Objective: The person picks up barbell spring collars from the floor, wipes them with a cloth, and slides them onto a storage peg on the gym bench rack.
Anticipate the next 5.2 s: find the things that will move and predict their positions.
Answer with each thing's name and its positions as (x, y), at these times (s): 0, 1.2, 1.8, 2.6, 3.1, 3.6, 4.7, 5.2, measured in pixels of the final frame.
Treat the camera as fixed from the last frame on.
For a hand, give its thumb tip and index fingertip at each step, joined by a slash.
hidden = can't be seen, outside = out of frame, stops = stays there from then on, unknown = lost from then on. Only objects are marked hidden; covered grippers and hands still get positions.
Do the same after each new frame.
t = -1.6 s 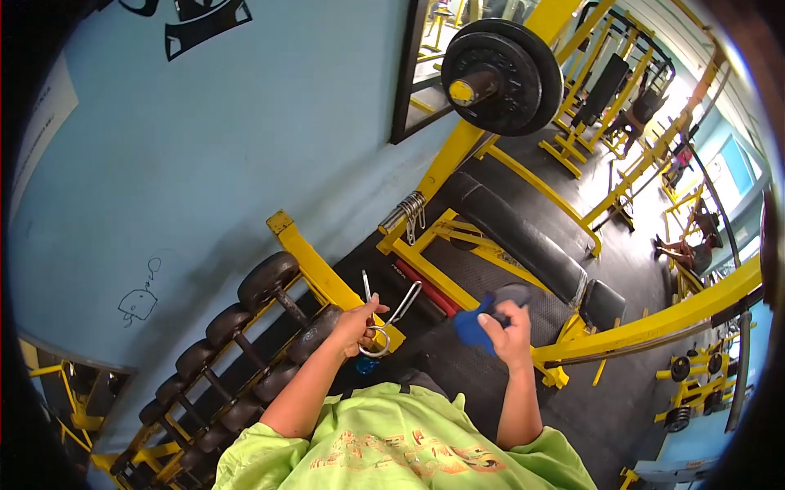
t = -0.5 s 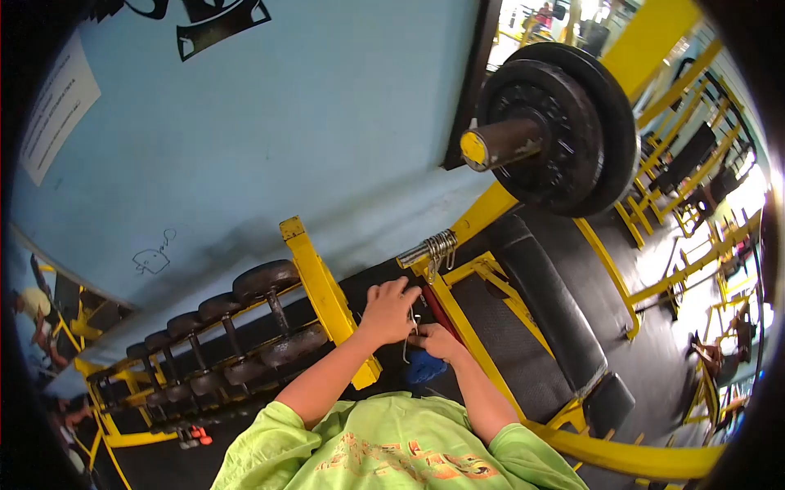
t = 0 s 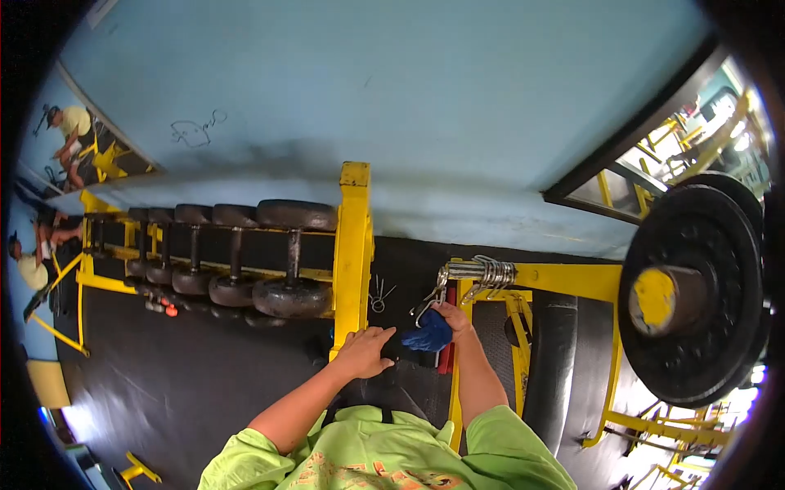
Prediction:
blue and grey cloth: (427, 332) (446, 322) (440, 364) (378, 423) (427, 369) (409, 369) (378, 395) (443, 471)
steel spring collar: (435, 296) (452, 293) (477, 280) stops
steel spring collar: (378, 298) (378, 298) (378, 298) (378, 298) (378, 298) (378, 298) (388, 312) (449, 433)
left hand: (391, 364)/(393, 329) (403, 370)/(402, 343) (403, 380)/(407, 349) (445, 342)/(460, 306) (456, 304)/(481, 276) (420, 348)/(438, 333) (406, 318)/(392, 313) (464, 443)/(456, 437)
right hand: (431, 305)/(430, 310) (462, 297)/(458, 295) (452, 342)/(453, 350) (400, 424)/(395, 424) (439, 360)/(445, 355) (424, 364)/(423, 361) (374, 395)/(385, 396) (428, 472)/(448, 481)

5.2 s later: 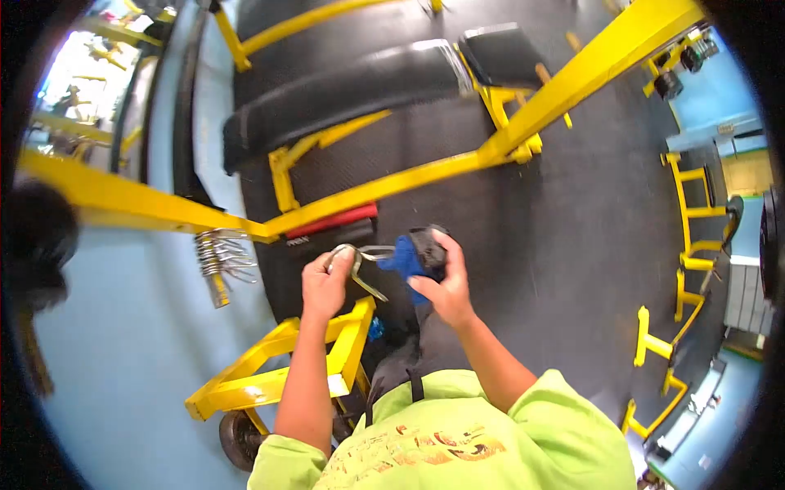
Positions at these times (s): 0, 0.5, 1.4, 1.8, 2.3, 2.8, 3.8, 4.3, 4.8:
blue and grey cloth: (412, 257) (357, 463) outside outside outside (367, 477) (374, 450) (381, 449) (353, 444)
steel spring collar: (357, 263) (288, 482) outside outside outside outside outside outside outside
left hand: (349, 253)/(353, 259) (240, 467)/(247, 445) outside outside outside outside/(326, 466) outside/(276, 470) (315, 439)/(302, 439) (344, 476)/(335, 485)
right hand: (413, 283)/(434, 236) (378, 464)/(360, 459) outside outside outside/(347, 489) (351, 478)/(339, 462) (360, 439)/(338, 435) (380, 441)/(399, 428) (336, 442)/(343, 429)

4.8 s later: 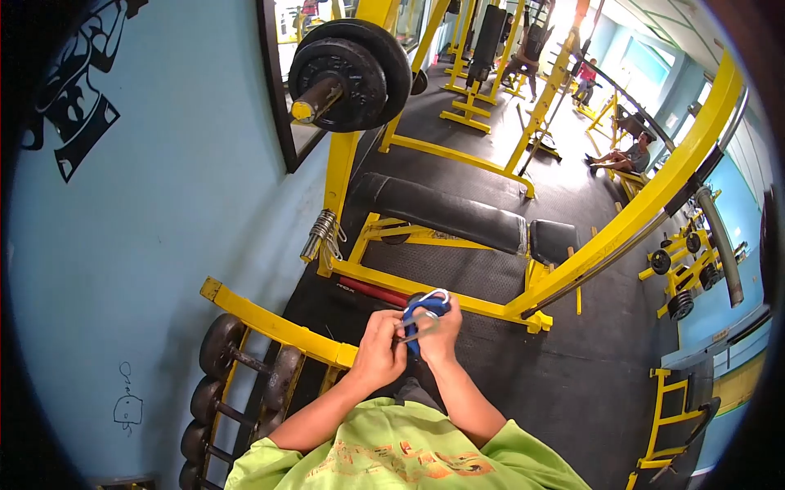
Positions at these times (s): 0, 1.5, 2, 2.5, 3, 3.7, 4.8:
blue and grey cloth: (421, 318) (389, 342) (370, 311) (351, 293) (338, 288) (381, 319) (405, 352)
steel spring collar: (417, 318) (368, 314) (333, 279) (312, 274) (317, 252) stops
steel spring collar: hidden hidden hidden (325, 337) (325, 337) (325, 337) (342, 328)
left hand: (397, 339)/(400, 328) (352, 327)/(354, 320) (324, 262)/(309, 247) (326, 287)/(307, 282) (333, 299)/(317, 292) (358, 317)/(341, 302) (353, 335)/(340, 332)
right hand: (415, 310)/(429, 300) (366, 345)/(376, 311) (347, 296)/(352, 285) (323, 281)/(333, 274) (323, 267)/(336, 262) (362, 296)/(371, 301) (408, 360)/(408, 360)

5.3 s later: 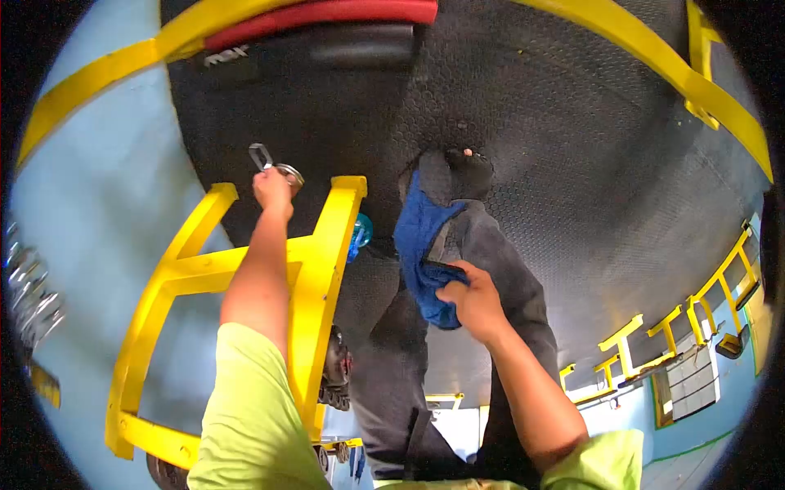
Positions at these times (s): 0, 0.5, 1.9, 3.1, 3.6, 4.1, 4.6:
blue and grey cloth: (429, 243) outside hidden outside outside outside outside
steel spring collar: (277, 169) outside hidden hidden hidden outside outside
left hand: (273, 166)/(283, 171) outside outside outside outside outside outside
right hand: (440, 295)/(436, 277) outside unknown

